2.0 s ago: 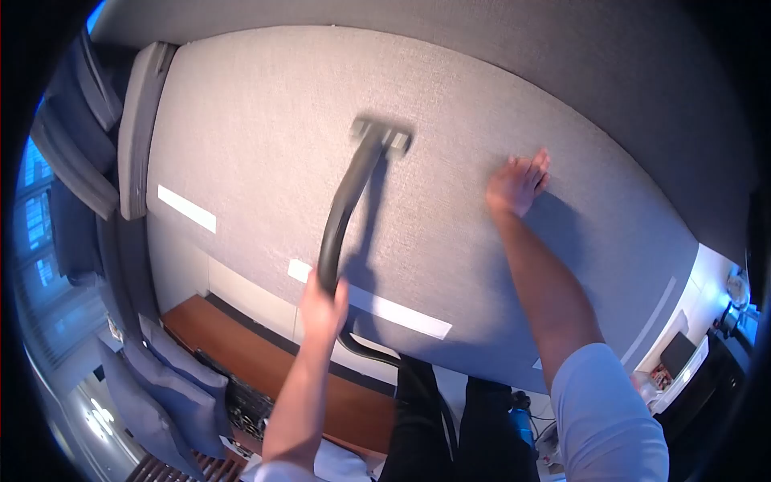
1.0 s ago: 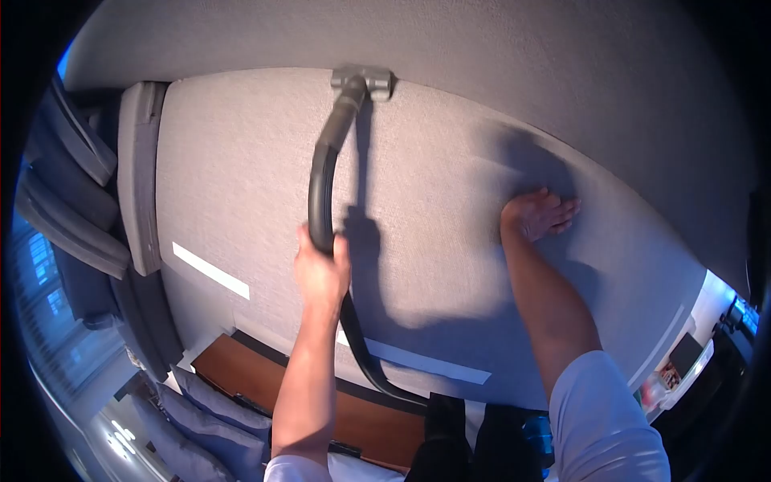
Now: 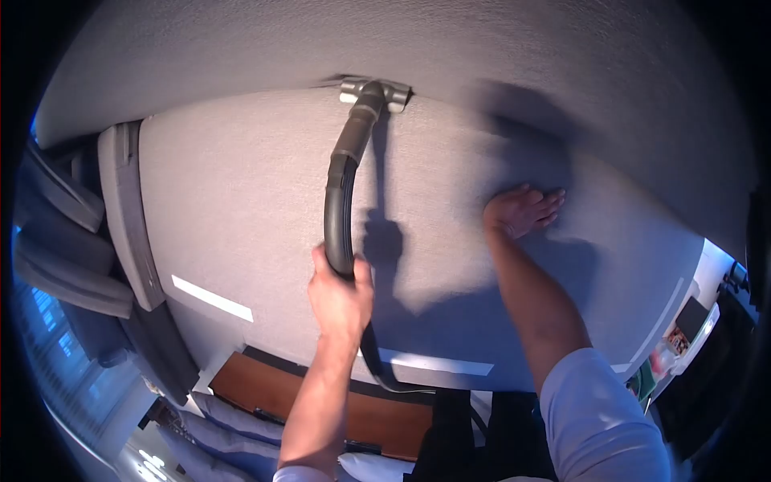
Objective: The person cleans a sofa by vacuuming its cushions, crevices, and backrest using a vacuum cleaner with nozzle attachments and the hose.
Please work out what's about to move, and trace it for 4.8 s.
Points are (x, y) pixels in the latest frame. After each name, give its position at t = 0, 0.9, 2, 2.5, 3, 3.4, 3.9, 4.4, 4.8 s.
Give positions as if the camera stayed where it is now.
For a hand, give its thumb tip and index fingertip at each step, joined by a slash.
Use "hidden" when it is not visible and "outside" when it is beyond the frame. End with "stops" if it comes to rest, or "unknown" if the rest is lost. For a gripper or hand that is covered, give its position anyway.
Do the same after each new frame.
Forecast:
black vacuum hose wand with nozzle: (342, 169) (495, 201) (560, 241) (623, 252) (579, 245) (482, 296) (419, 363) (334, 374) (414, 404)
left hand: (357, 257)/(332, 245) (515, 287)/(482, 276) (566, 325)/(552, 319) (631, 314)/(617, 312) (576, 310)/(562, 308) (490, 353)/(468, 347) (430, 413)/(413, 406) (375, 402)/(368, 402) (438, 442)/(427, 441)
right hand: (527, 182)/(544, 190) (526, 182)/(530, 189) (623, 191)/(624, 188) (624, 192)/(627, 189) (631, 196)/(628, 194) (622, 186)/(625, 179) (454, 268)/(464, 263) (448, 271)/(460, 264) (440, 302)/(451, 294)

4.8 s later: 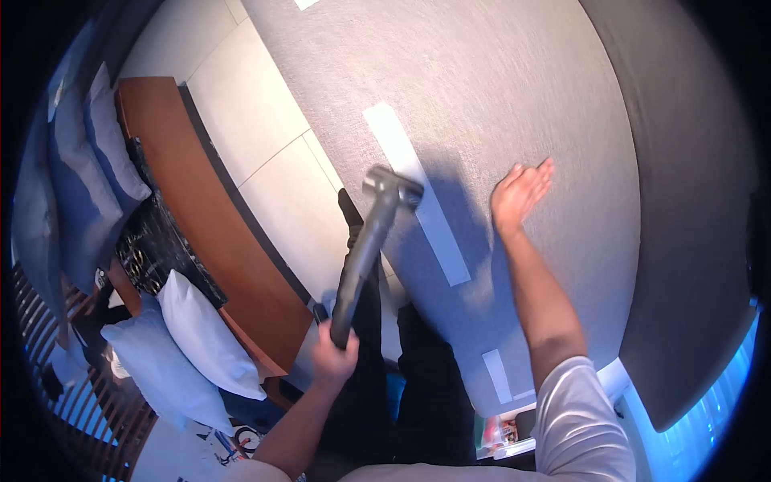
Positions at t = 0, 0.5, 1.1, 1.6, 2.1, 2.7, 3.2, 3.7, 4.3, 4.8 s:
black vacuum hose wand with nozzle: (364, 253) (355, 244) (335, 226) (356, 192) (352, 166) (366, 165) (321, 100) (344, 248) (319, 237) (298, 202)
left hand: (352, 330)/(336, 319) (352, 323)/(332, 310) (330, 296)/(316, 285) (334, 272)/(320, 253) (343, 253)/(327, 239) (362, 245)/(344, 231) (344, 170)/(323, 164) (351, 322)/(347, 313) (331, 289)/(331, 284) (304, 250)/(308, 248)
right hand: (518, 165)/(521, 172) (402, 187)/(411, 183) (372, 98)/(382, 99) (444, 164)/(450, 168) (448, 168)/(454, 172) (445, 169)/(453, 173) (446, 170)/(454, 176) (443, 170)/(454, 173) (324, 74)/(341, 66) (322, 74)/(336, 70)

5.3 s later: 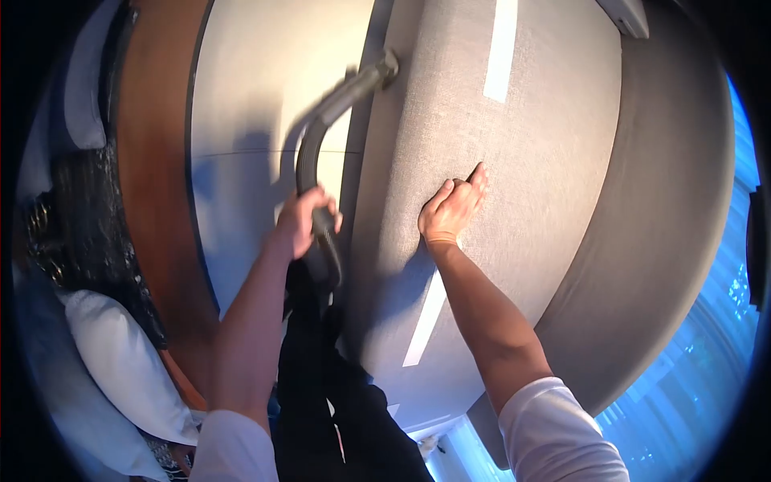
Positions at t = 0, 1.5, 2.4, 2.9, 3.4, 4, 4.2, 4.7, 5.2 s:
black vacuum hose wand with nozzle: (319, 123) (469, 47) (423, 161) (521, 58) (456, 43) outside outside outside outside
left hand: (323, 192)/(327, 198) (448, 141)/(412, 105) (408, 260)/(390, 252) (499, 118)/(473, 104) (446, 131)/(424, 109) (452, 82)/(415, 61) outside outside outside
right hand: (450, 180)/(454, 181) (458, 210)/(457, 213) (456, 207)/(462, 208) (488, 182)/(516, 179) (513, 123)/(497, 165) (513, 124)/(535, 176) stops

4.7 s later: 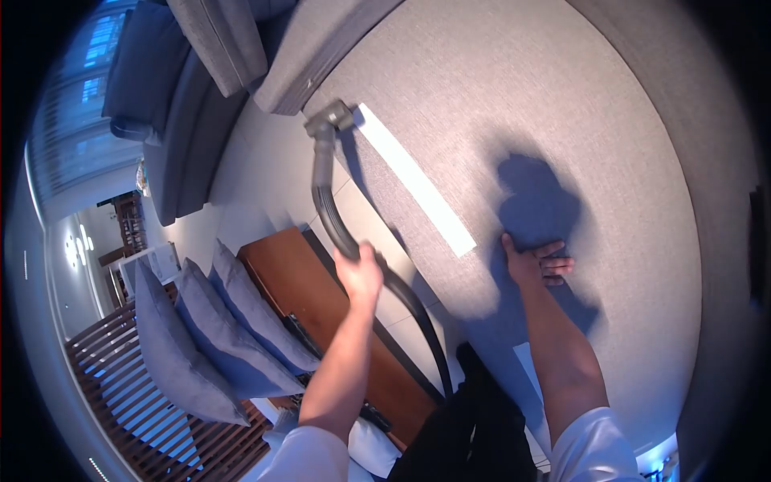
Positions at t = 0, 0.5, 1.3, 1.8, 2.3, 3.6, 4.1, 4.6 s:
black vacuum hose wand with nozzle: (322, 187) (302, 157) (296, 133) (315, 130) (400, 276) (515, 300) (503, 291) (655, 167)
left hand: (365, 242)/(358, 240) (345, 200)/(336, 201) (337, 177)/(332, 179) (351, 169)/(347, 171) (398, 344)/(389, 334) (478, 360)/(466, 346) (466, 353)/(457, 338) (631, 224)/(617, 205)
right hand: (505, 237)/(565, 246) (506, 237)/(566, 245) (505, 238)/(565, 245) (505, 239)/(565, 245) (504, 236)/(563, 246) (577, 297)/(610, 288) (630, 258)/(662, 269) (625, 249)/(656, 263)

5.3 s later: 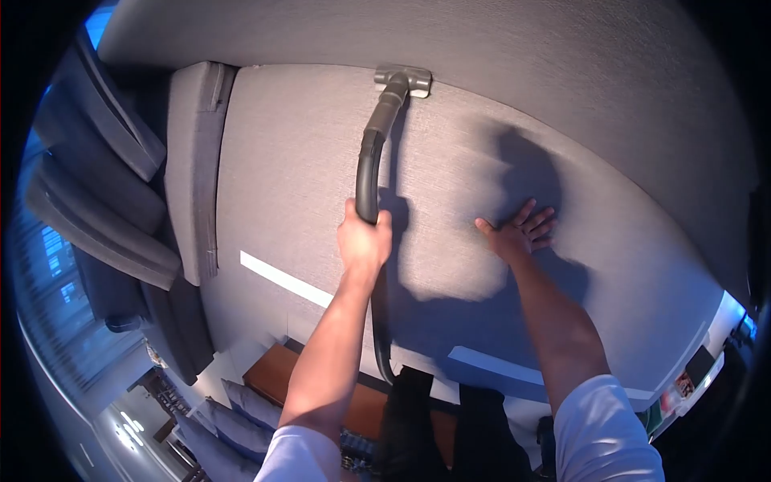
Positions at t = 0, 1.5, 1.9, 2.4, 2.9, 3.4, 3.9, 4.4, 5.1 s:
black vacuum hose wand with nozzle: (372, 141) (305, 120) (318, 146) (368, 137) (367, 156) (270, 126) (251, 122) (240, 116) (225, 114)
left hand: (384, 212)/(362, 209) (300, 182)/(291, 179) (309, 212)/(301, 208) (356, 206)/(347, 200) (342, 227)/(331, 219) (278, 177)/(271, 177) (255, 171)/(246, 169) (242, 159)/(233, 158) (225, 156)/(219, 153)
right hand: (479, 222)/(536, 201) (371, 117)/(433, 95) (366, 115)/(429, 93) (394, 130)/(451, 95) (394, 131)/(453, 98) (320, 120)/(374, 75) stops

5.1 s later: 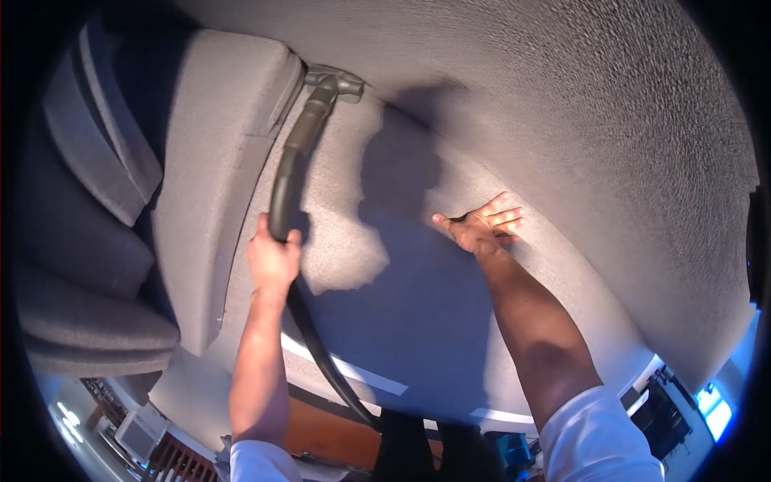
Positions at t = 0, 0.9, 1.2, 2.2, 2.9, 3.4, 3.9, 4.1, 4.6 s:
black vacuum hose wand with nozzle: (293, 154) (395, 200) (365, 220) (317, 221) (262, 320) (308, 406) (326, 416) (278, 392) (318, 400)
left hand: (292, 230)/(276, 217) (386, 273)/(370, 264) (355, 292)/(340, 278) (331, 297)/(317, 287) (292, 372)/(275, 361) (333, 434)/(327, 432) (357, 440)/(357, 439) (315, 413)/(317, 413) (339, 424)/(339, 422)
right hand: (437, 216)/(511, 196) (435, 216)/(511, 198) (438, 217)/(514, 198) (437, 215)/(512, 197) (435, 214)/(509, 194) (438, 210)/(505, 188) (405, 291)/(440, 277) (315, 348)/(337, 331) unknown

